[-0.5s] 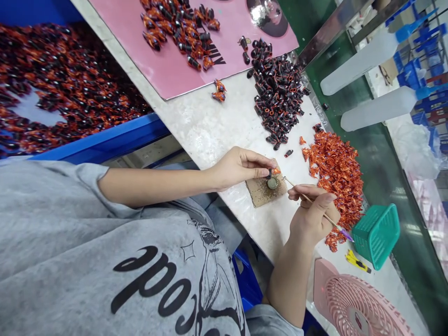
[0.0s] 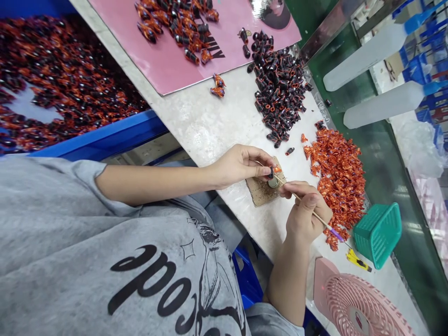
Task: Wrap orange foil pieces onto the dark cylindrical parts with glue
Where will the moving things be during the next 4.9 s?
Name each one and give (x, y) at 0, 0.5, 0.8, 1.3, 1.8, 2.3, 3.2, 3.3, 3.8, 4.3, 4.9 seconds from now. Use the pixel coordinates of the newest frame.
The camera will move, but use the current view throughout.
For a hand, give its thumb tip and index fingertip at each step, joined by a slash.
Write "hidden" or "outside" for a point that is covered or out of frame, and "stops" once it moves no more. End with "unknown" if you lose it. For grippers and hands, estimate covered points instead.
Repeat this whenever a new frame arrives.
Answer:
wooden glue stick with purple end: (310, 209) (309, 211) (320, 213) (313, 204) (313, 204) (316, 210) (315, 202) (315, 199) (341, 210) (328, 218) (337, 233)
dark cylindrical part: (270, 174) (268, 181) (269, 191) (272, 193) (271, 193) (272, 191) (272, 192) (272, 194) (277, 202) (297, 200) (306, 198)
orange foil piece: hidden hidden hidden hidden hidden hidden hidden hidden (325, 184) (303, 190) (313, 201)
left hand: (279, 178)/(275, 167) (272, 190)/(272, 179) (272, 198)/(273, 188) (274, 203)/(273, 188) (277, 203)/(273, 188) (275, 202)/(272, 186) (280, 201)/(272, 187) (280, 201)/(272, 187) (281, 210)/(279, 197) (302, 204)/(298, 191) (315, 205)/(304, 190)
right hand: (313, 192)/(286, 187) (305, 188)/(277, 196) (320, 190)/(287, 202) (338, 187)/(291, 197) (332, 185)/(289, 195) (332, 192)/(289, 195) (315, 186)/(313, 179) (315, 182)/(316, 175) (326, 184)/(320, 182) (306, 191)/(308, 188) (298, 205)/(325, 199)

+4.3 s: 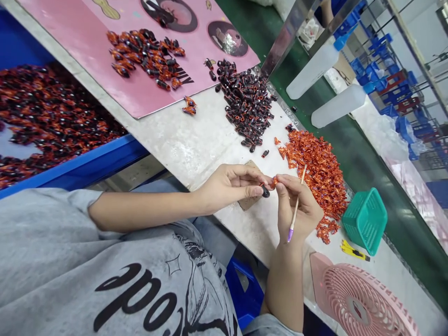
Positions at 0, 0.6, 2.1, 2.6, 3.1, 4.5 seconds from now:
wooden glue stick with purple end: (297, 204) (297, 213) (285, 220) (290, 213) (293, 206) (290, 189)
dark cylindrical part: (265, 191) (267, 184) (264, 191) (265, 186) (254, 172) hidden
orange foil piece: (273, 183) (273, 186) (268, 194) (269, 189) (259, 172) hidden
left hand: (269, 193)/(266, 184) (274, 191)/(268, 181) (272, 195)/(266, 202) (273, 198)/(270, 188) (259, 176)/(248, 180) unknown
right hand: (276, 184)/(276, 181) (266, 196)/(282, 184) (265, 200)/(263, 194) (267, 192)/(269, 187) (272, 190)/(286, 170) (272, 175)/(258, 186)

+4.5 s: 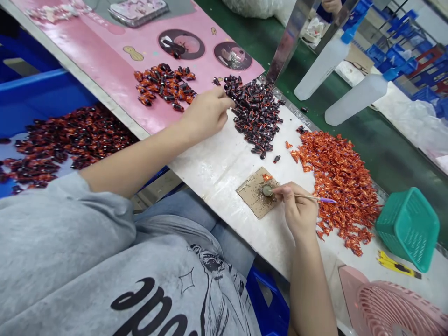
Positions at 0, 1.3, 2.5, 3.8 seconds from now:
wooden glue stick with purple end: (305, 196) (312, 198) (297, 210) (301, 196)
dark cylindrical part: hidden (256, 182) (256, 194) (255, 200)
right hand: (284, 182)/(271, 194) (292, 178)/(279, 186) (268, 195)/(256, 205) (275, 182)/(267, 199)

